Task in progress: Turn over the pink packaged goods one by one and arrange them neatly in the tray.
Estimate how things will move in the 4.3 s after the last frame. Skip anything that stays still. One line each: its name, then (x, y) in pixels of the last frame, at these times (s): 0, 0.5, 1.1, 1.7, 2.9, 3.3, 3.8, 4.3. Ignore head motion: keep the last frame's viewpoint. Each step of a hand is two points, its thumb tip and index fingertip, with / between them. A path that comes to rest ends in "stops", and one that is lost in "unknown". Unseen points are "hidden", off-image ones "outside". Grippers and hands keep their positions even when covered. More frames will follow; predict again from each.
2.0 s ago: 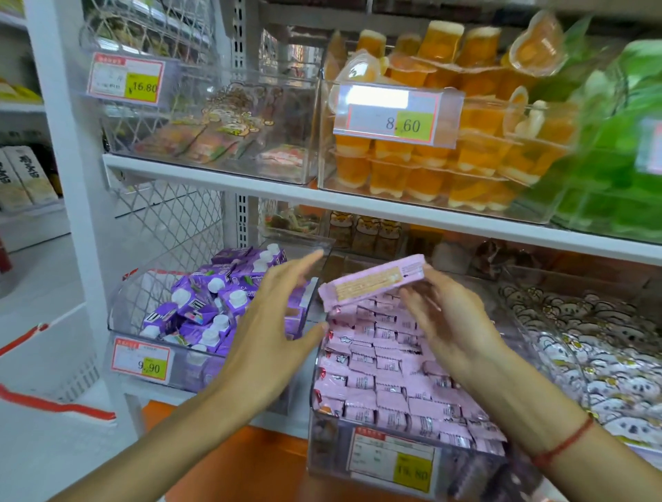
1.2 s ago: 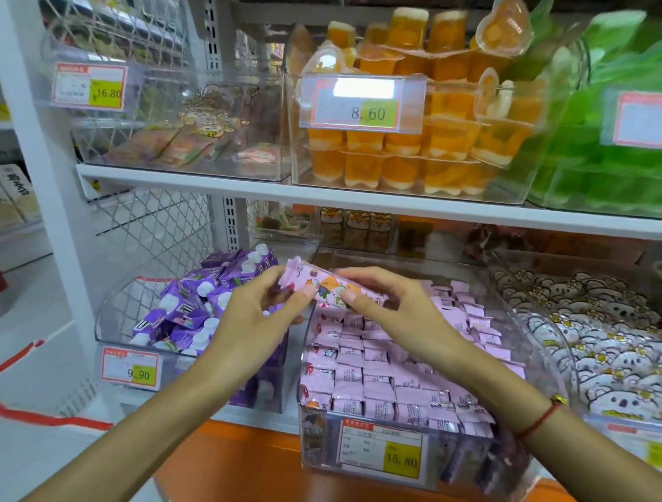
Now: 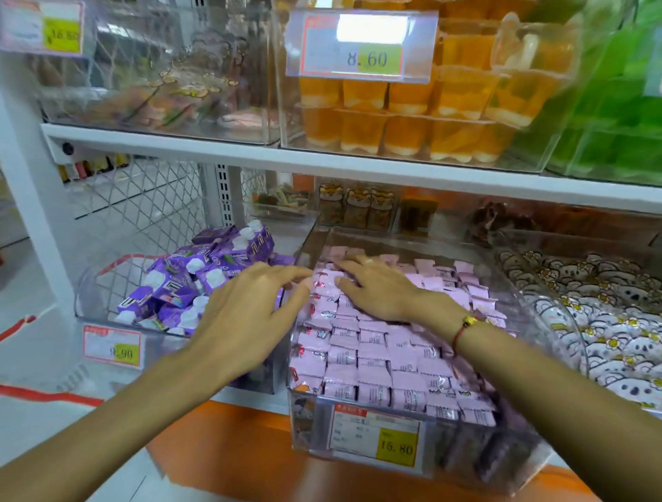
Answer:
pink wrapped snack bar: (335, 255) (335, 257) (336, 254) (352, 256) (329, 223) (342, 230) (334, 230) (338, 252)
left hand: (313, 281)/(318, 270) (319, 303)/(316, 265) (318, 302)/(315, 265) (333, 299)/(321, 230) (329, 227)/(329, 200) (344, 218)/(354, 203) (332, 231)/(340, 212) (320, 231)/(323, 218)
right hand: (334, 275)/(332, 258) (339, 253)/(339, 253) (344, 247)/(337, 250) (397, 239)/(389, 237) (365, 297)/(372, 269) (363, 297)/(368, 273) (352, 259)/(349, 261) (353, 249)/(342, 227)

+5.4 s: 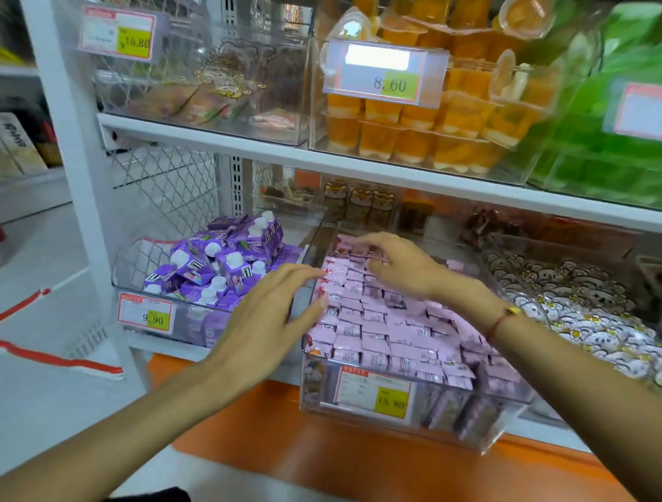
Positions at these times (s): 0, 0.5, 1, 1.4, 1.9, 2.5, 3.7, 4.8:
pink wrapped snack bar: hidden (349, 347) (337, 273) (374, 285) (377, 300) (376, 304) (349, 355) hidden
pink wrapped snack bar: hidden hidden hidden hidden hidden hidden (352, 337) (361, 284)
left hand: (330, 300)/(331, 275) (366, 344)/(368, 330) (302, 223)/(315, 229) (329, 277)/(356, 234) (374, 317)/(376, 293) (355, 333)/(365, 282) (315, 316)/(325, 282) (360, 303)/(363, 265)
right hand: (368, 260)/(350, 239) (376, 357)/(359, 332) (369, 329)/(360, 303) (397, 295)/(377, 275) (429, 269)/(397, 260) (384, 306)/(389, 279) (347, 331)/(347, 315) (417, 254)/(393, 267)

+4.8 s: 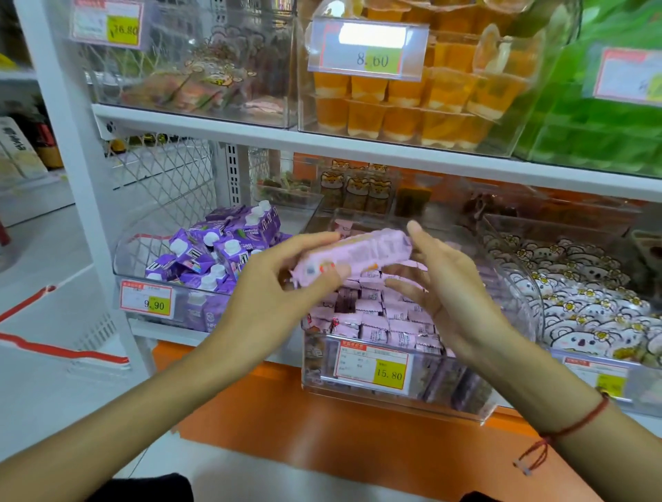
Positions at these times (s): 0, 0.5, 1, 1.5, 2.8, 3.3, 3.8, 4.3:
pink wrapped snack bar: (352, 258) (343, 262) (344, 271) (349, 306) hidden hidden hidden hidden
pink wrapped snack bar: hidden hidden hidden hidden (366, 243) (371, 279) (353, 276) (327, 250)
left hand: (349, 272)/(351, 237) (340, 257)/(339, 233) (353, 272)/(351, 238) (357, 294)/(362, 281) (310, 294)/(307, 255) (336, 333)/(372, 281) (324, 251)/(342, 280) (326, 246)/(323, 209)
right hand: (405, 227)/(384, 242) (376, 261)/(360, 249) (366, 309)/(366, 299) (369, 308)/(363, 292) (394, 203)/(389, 207) (415, 249)/(400, 253) (358, 281)/(355, 236) (365, 307)/(363, 283)

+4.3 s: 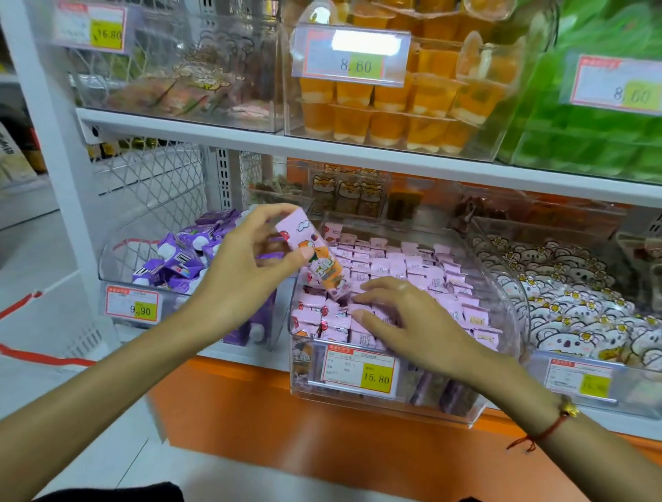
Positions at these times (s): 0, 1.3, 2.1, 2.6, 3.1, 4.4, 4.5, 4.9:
pink wrapped snack bar: hidden (340, 281) (349, 244) (363, 269) (326, 267) hidden hidden hidden
left hand: (312, 250)/(308, 213) (305, 282)/(308, 262) (307, 285)/(307, 259) (349, 313)/(354, 247) (324, 258)/(329, 264) (307, 286)/(307, 262) stops
right hand: (353, 311)/(352, 287) (339, 271)/(341, 273) (364, 202)/(363, 211) (408, 239)/(391, 250) (336, 282)/(331, 244) (341, 267)/(344, 256) (335, 274)/(343, 261) (344, 252)/(344, 260)

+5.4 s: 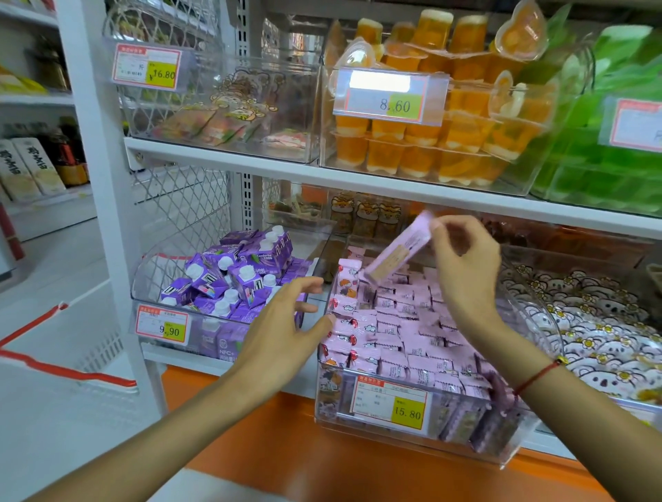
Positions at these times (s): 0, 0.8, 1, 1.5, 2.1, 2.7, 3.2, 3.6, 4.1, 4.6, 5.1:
pink wrapped snack bar: (398, 250) (376, 286) (363, 269) (362, 268) hidden hidden hidden hidden hidden hidden hidden
pink wrapped snack bar: hidden hidden hidden hidden hidden hidden (369, 285) (374, 263) (379, 279) (379, 258) (349, 257)
left hand: (335, 312)/(326, 275) (340, 262)/(368, 302) (354, 266)/(355, 246) (382, 275)/(364, 249) (331, 280)/(333, 256) (335, 297)/(339, 278) (334, 296)/(339, 280) (335, 295)/(340, 285) (378, 305)/(380, 264) (344, 240)/(367, 258) (346, 258)/(347, 243)
right hand: (435, 223)/(429, 222) (391, 283)/(383, 275) (379, 287)/(383, 265) (384, 310)/(379, 293) (359, 304)/(352, 276) (349, 314)/(340, 294) (365, 282)/(367, 288) (384, 242)/(379, 245) (416, 264)/(405, 263) (405, 247)/(386, 253) (373, 304)/(364, 288)

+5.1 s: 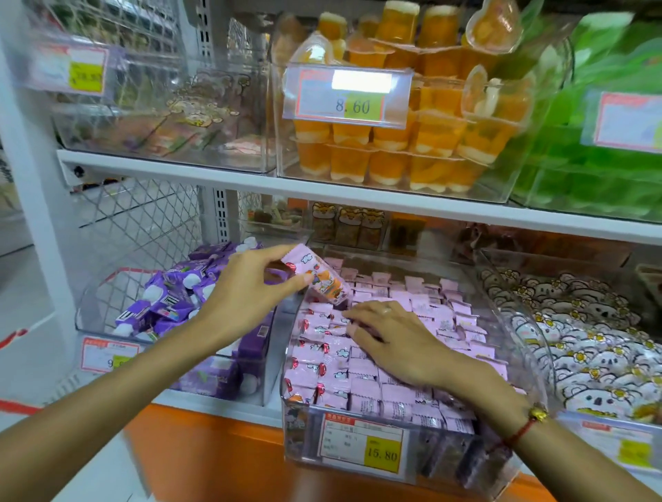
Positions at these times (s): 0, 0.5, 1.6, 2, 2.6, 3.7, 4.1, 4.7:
pink wrapped snack bar: (318, 274) (346, 281) hidden hidden hidden hidden hidden hidden
pink wrapped snack bar: hidden hidden hidden (348, 290) (370, 260) (309, 258) (334, 269) (347, 284)
left hand: (313, 276)/(315, 258) (349, 280)/(352, 266) (306, 320)/(309, 295) (306, 319)/(308, 291) (309, 306)/(299, 267) (302, 264)/(297, 245) (337, 271)/(335, 246) (345, 288)/(359, 265)
right hand: (348, 324)/(340, 305) (348, 323)/(338, 305) (339, 302)/(335, 306) (346, 282)/(348, 283) (411, 241)/(404, 240) (356, 288)/(360, 261) (361, 321)/(366, 296) (361, 320)/(364, 295)

